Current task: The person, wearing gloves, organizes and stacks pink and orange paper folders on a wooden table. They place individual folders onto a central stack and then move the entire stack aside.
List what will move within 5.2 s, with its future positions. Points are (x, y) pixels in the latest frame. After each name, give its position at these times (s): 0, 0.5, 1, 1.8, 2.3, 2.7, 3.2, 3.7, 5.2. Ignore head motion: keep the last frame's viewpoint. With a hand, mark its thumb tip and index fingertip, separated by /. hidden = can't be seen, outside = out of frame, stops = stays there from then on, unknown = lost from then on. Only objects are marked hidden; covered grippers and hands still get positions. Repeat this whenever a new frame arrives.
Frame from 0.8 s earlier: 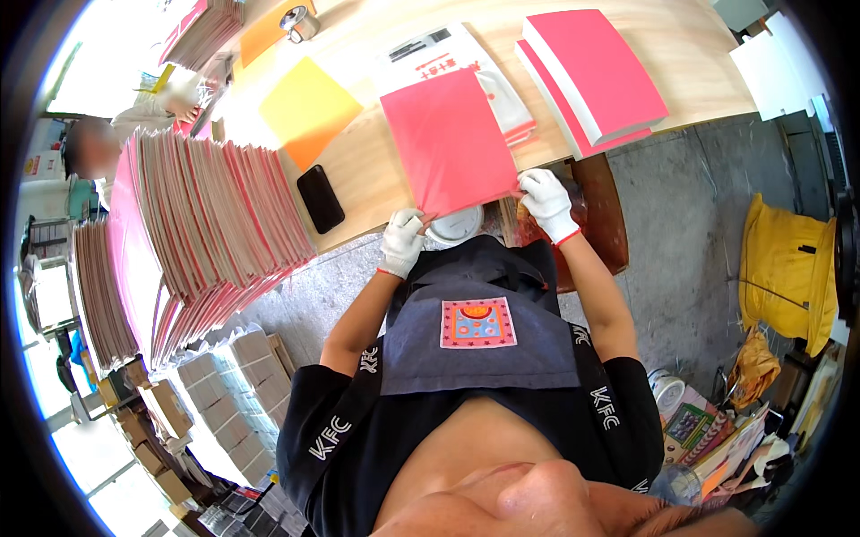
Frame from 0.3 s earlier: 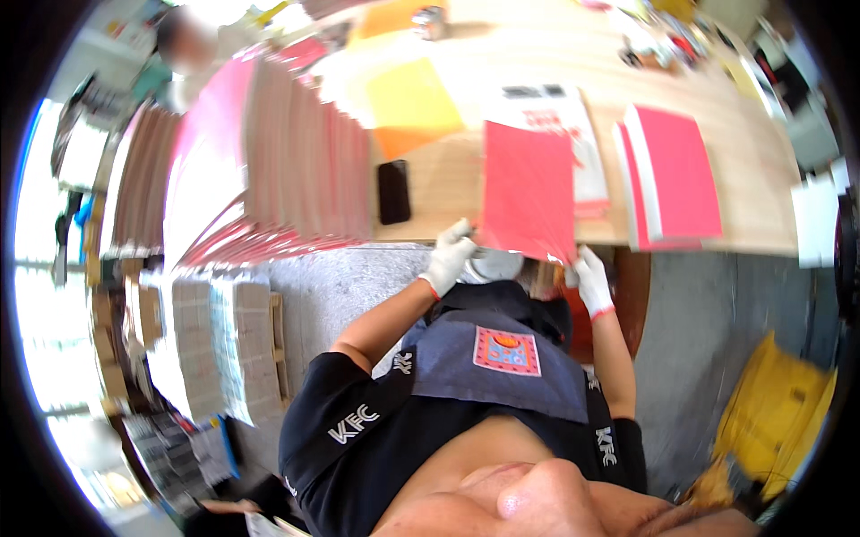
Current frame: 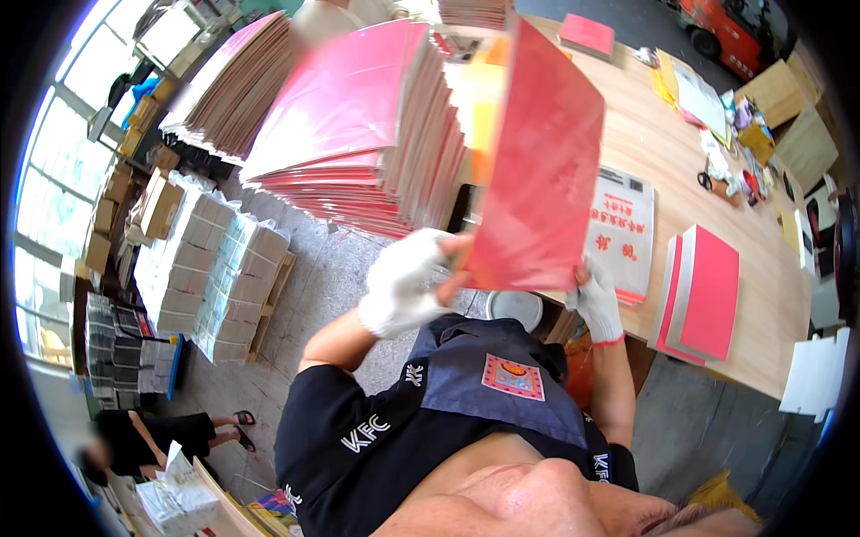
pink paper pack in clear sleeve: (537, 168) (331, 99) (339, 92) stops
orange paper sheet: (481, 114) (481, 114) (481, 114) (515, 137) (513, 131) (549, 109) (718, 280) (698, 273) hidden
pink paper sheet: (709, 293) (709, 293) (709, 293) (709, 293) (713, 282) (720, 289) (776, 313) (714, 284) (715, 289)
left hand: (455, 267)/(462, 237) (245, 162)/(252, 143) (344, 274)/(345, 261) (514, 182)/(520, 162) (509, 176)/(515, 163) (534, 127)/(539, 119) (704, 333)/(712, 327) (612, 362)/(632, 358) (545, 339)/(563, 330)
right hand: (579, 262)/(567, 263) (385, 133)/(401, 156) (512, 273)/(515, 286) (642, 341)/(640, 344) (686, 328)/(702, 322) (701, 324)/(709, 317) (747, 374)/(759, 367) (664, 319)/(682, 314) (687, 324)/(699, 304)

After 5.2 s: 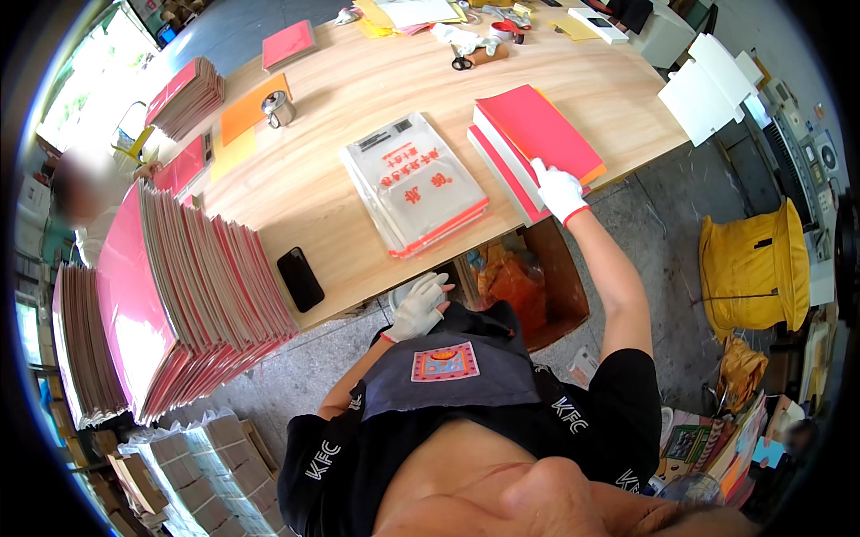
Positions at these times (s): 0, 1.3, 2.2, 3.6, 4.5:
pink paper sheet: (540, 136) (456, 192) (496, 255) (443, 261) (423, 247)
clear printed plastic sleeve: (414, 183) (414, 183) (411, 171) (399, 174) (406, 210)
left hand: (444, 307)/(450, 288) (399, 192)/(397, 185) (405, 229)/(407, 219) (445, 250)/(447, 244) (437, 272)/(443, 266)
right hand: (544, 181)/(539, 158) (507, 199)/(512, 178) (557, 271)/(545, 261) (489, 303)/(482, 291) (469, 293)/(462, 285)

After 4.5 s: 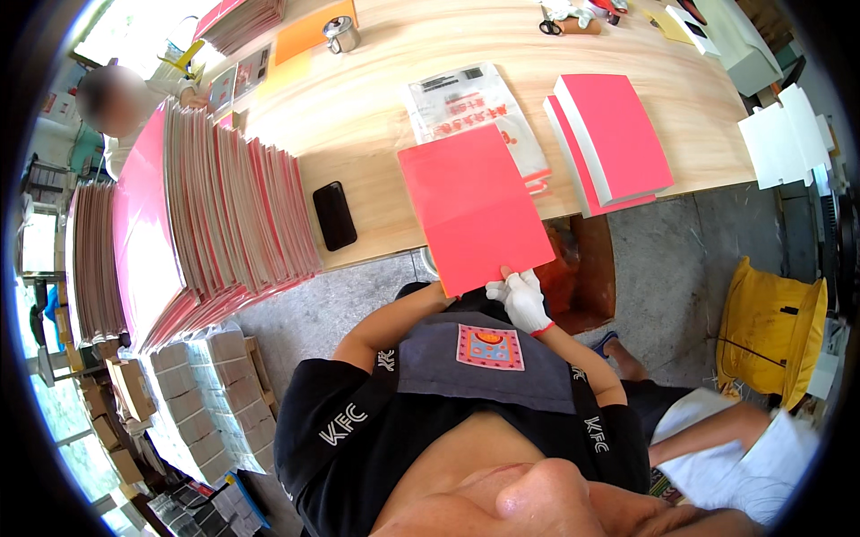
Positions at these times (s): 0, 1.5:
pink paper sheet: (474, 209) (456, 173)
left hand: (481, 236)/(488, 232) (431, 254)/(432, 246)
right hand: (510, 270)/(505, 258) (571, 258)/(572, 241)

